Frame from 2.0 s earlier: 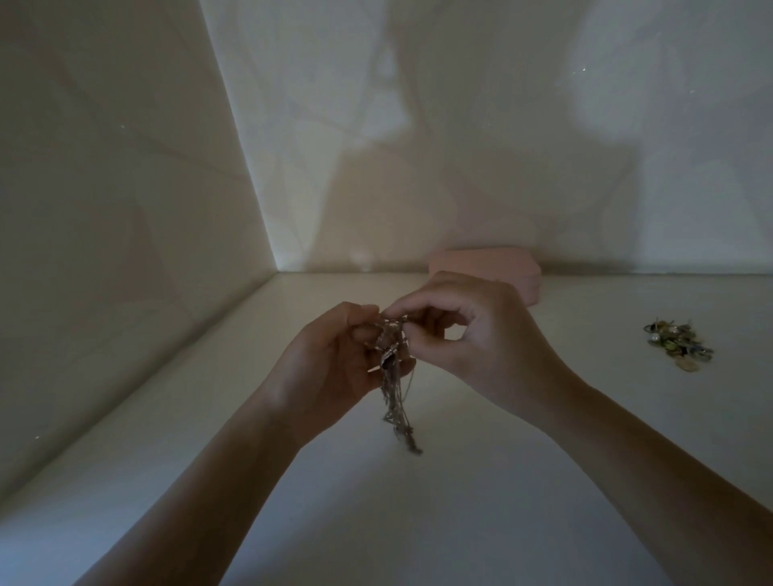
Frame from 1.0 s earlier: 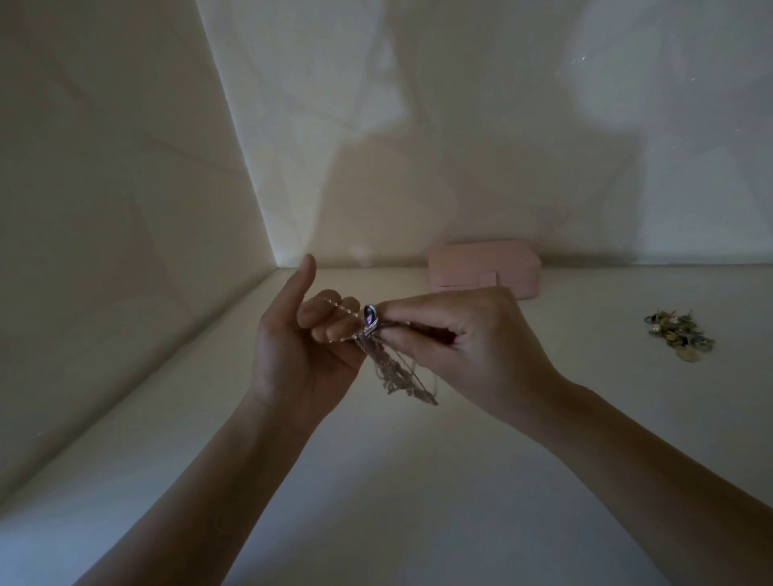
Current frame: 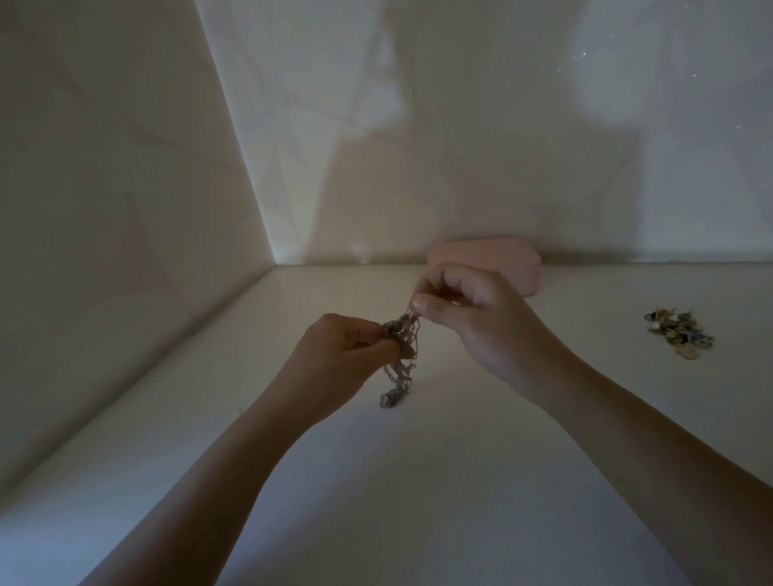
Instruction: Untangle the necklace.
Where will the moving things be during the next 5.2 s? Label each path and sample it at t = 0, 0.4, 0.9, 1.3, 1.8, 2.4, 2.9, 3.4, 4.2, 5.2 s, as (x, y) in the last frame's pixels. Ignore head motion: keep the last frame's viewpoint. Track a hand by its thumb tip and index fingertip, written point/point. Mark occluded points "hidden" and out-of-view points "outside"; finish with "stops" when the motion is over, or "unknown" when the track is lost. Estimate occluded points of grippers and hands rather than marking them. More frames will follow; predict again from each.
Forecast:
tangled bunch of silver necklaces: (401, 358) (416, 381) (411, 392) (403, 369) (401, 347) (402, 382) (394, 379) (408, 346) (454, 370) (385, 340)
left hand: (402, 340)/(421, 346) (415, 329)/(415, 328) (380, 297)/(376, 306) (412, 355)/(412, 351) (402, 335)/(395, 341) (419, 362)/(417, 368) (401, 326)/(404, 351) (385, 291)/(374, 337) (423, 342)/(418, 326) (375, 290)/(375, 313)
right hand: (410, 302)/(412, 312) (408, 308)/(410, 316) (420, 359)/(406, 344) (436, 280)/(430, 314) (443, 272)/(445, 303) (436, 291)/(425, 329) (412, 314)/(410, 334) (421, 315)/(418, 316) (421, 287)/(424, 289) (456, 241)/(454, 268)

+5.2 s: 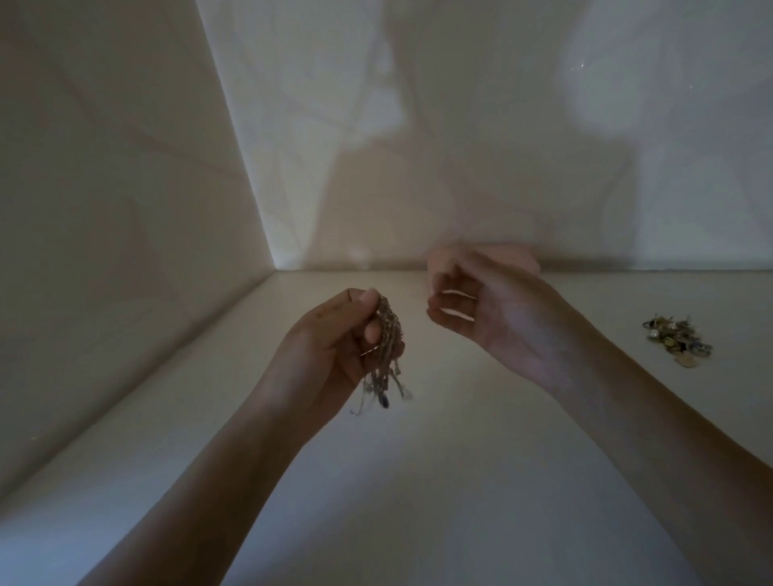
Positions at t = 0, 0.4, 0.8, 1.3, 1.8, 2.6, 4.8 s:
tangled bunch of silver necklaces: (385, 348) (401, 375) (401, 375) (413, 368) (419, 367) (411, 371) (359, 431)
left hand: (376, 298)/(376, 321) (405, 324)/(407, 329) (404, 331)/(409, 333) (428, 348)/(367, 358) (414, 344)/(412, 349) (385, 309)/(388, 327) (279, 480)/(315, 490)
right hand: (456, 250)/(454, 276) (402, 324)/(397, 325) (416, 314)/(411, 326) (425, 291)/(437, 307) (415, 295)/(411, 316) (414, 325)/(423, 334) (542, 342)/(608, 359)

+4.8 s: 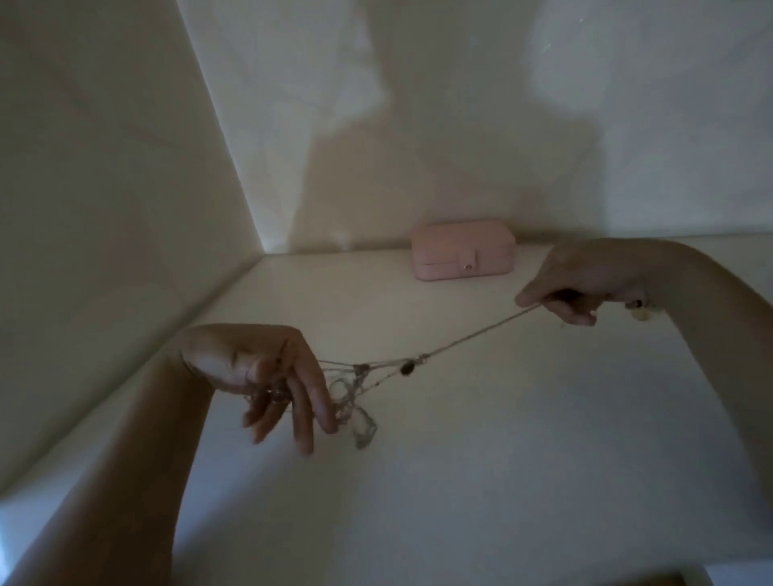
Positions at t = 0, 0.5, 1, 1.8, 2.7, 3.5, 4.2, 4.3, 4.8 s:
tangled bunch of silver necklaces: (356, 384) (394, 383) (389, 406) (388, 423) (378, 418) (396, 392) (410, 381) (413, 381) (431, 371)
single silver chain necklace with pendant: (481, 331) (526, 342) (477, 390) (532, 345) (510, 337) (598, 340) stops
left hand: (292, 415)/(319, 438) (405, 481)/(393, 355) (366, 428)/(370, 389) (439, 402)/(417, 394) (403, 396)/(413, 401) (409, 341)/(401, 345) (418, 322)/(407, 330) (419, 315)/(406, 325) (419, 307)/(418, 319)
right hand: (515, 304)/(570, 313) (551, 303)/(606, 323) (486, 374)/(478, 362) (474, 304)/(467, 306) (470, 316)/(466, 310) (408, 350)/(394, 359) (415, 336)/(408, 336) (414, 337)/(409, 334) (428, 316)/(426, 314)

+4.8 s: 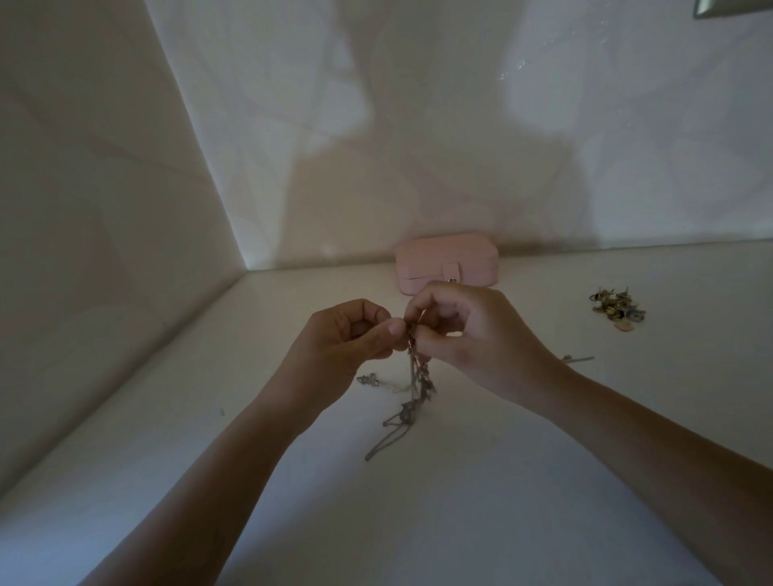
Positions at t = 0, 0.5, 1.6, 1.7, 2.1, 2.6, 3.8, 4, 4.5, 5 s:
tangled bunch of silver necklaces: (414, 389) (428, 381) (362, 326) (366, 342) (391, 368) (352, 341) (365, 383) (375, 371) (384, 373) (391, 368)
left hand: (400, 324)/(399, 335) (421, 336)/(414, 352) (276, 246)/(352, 294) (247, 252)/(327, 333) (303, 399)/(387, 411) (384, 420)/(367, 320) (387, 400)/(368, 307) (379, 390)/(355, 304) (402, 392)/(387, 312) (376, 342)/(392, 323)
right hand: (409, 333)/(407, 330) (415, 297)/(421, 313) (469, 272)/(454, 244) (476, 267)/(463, 236) (525, 236)/(516, 214) (507, 266)/(488, 250) (351, 373)/(347, 369) (357, 353)/(358, 341) (384, 357)/(372, 346) (374, 346)/(369, 336)

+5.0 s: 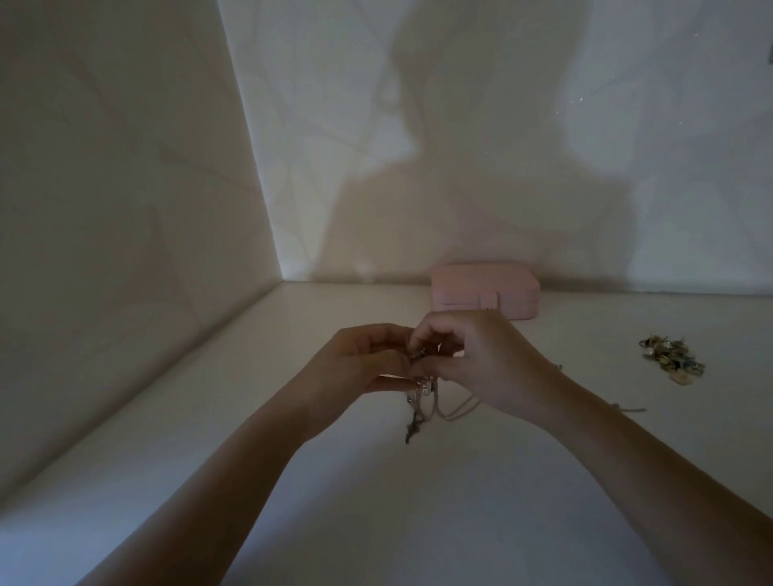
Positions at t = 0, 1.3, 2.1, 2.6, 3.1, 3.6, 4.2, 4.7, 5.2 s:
tangled bunch of silver necklaces: (425, 396) (457, 413) (432, 382) (406, 360) (391, 351) (408, 375) (462, 388) (444, 405) (438, 420)
left hand: (411, 367)/(429, 349) (454, 373)/(459, 371) (399, 317)/(420, 333) (353, 306)/(361, 325) (325, 274)/(305, 306) (391, 358)/(375, 352) (448, 394)/(444, 355) (433, 340)/(452, 361) (443, 375)/(432, 396)
right hand: (409, 370)/(405, 359) (417, 318)/(407, 330) (472, 277)/(453, 307) (493, 274)/(483, 299) (500, 268)/(507, 285) (539, 240)/(510, 250) (527, 296)/(509, 327) (506, 287)/(541, 314) (408, 364)/(409, 364)

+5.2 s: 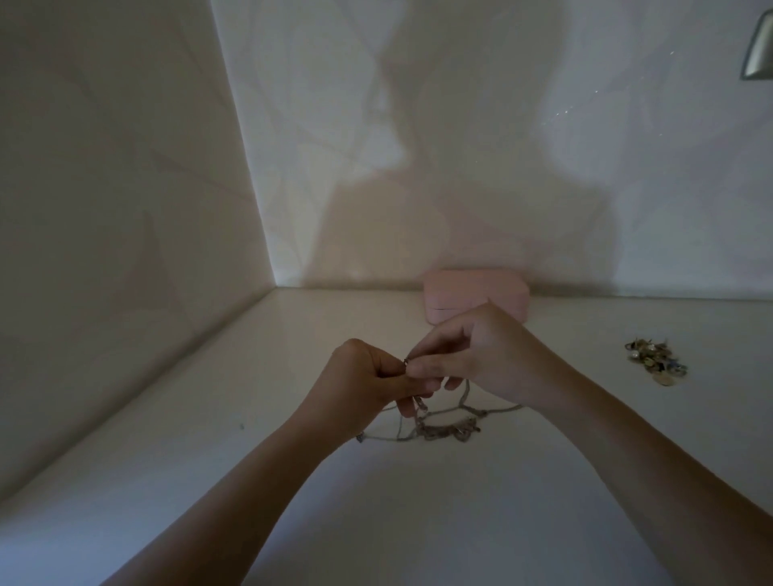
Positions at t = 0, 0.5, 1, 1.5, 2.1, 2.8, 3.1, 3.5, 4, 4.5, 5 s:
tangled bunch of silver necklaces: (432, 423) (431, 417) (432, 413) (423, 409) (421, 407) (418, 409) (419, 407) (421, 409) (445, 418) (375, 417) (389, 408)
left hand: (436, 379)/(426, 399) (423, 362)/(422, 395) (406, 357)/(414, 360) (423, 351)/(422, 351) (410, 341)/(413, 342) (407, 352)/(411, 355) (418, 348)/(422, 345) (413, 360)/(414, 370) (426, 358)/(440, 343) (326, 272)/(290, 329) (337, 285)/(308, 320)
right hand: (403, 368)/(403, 368) (410, 359)/(412, 357) (415, 345)/(413, 336) (415, 342)/(417, 336) (413, 339)/(413, 344) (409, 345)/(411, 339) (418, 348)/(421, 340) (428, 319)/(419, 327) (421, 320)/(422, 322) (524, 252)/(520, 267) (510, 266)/(543, 294)

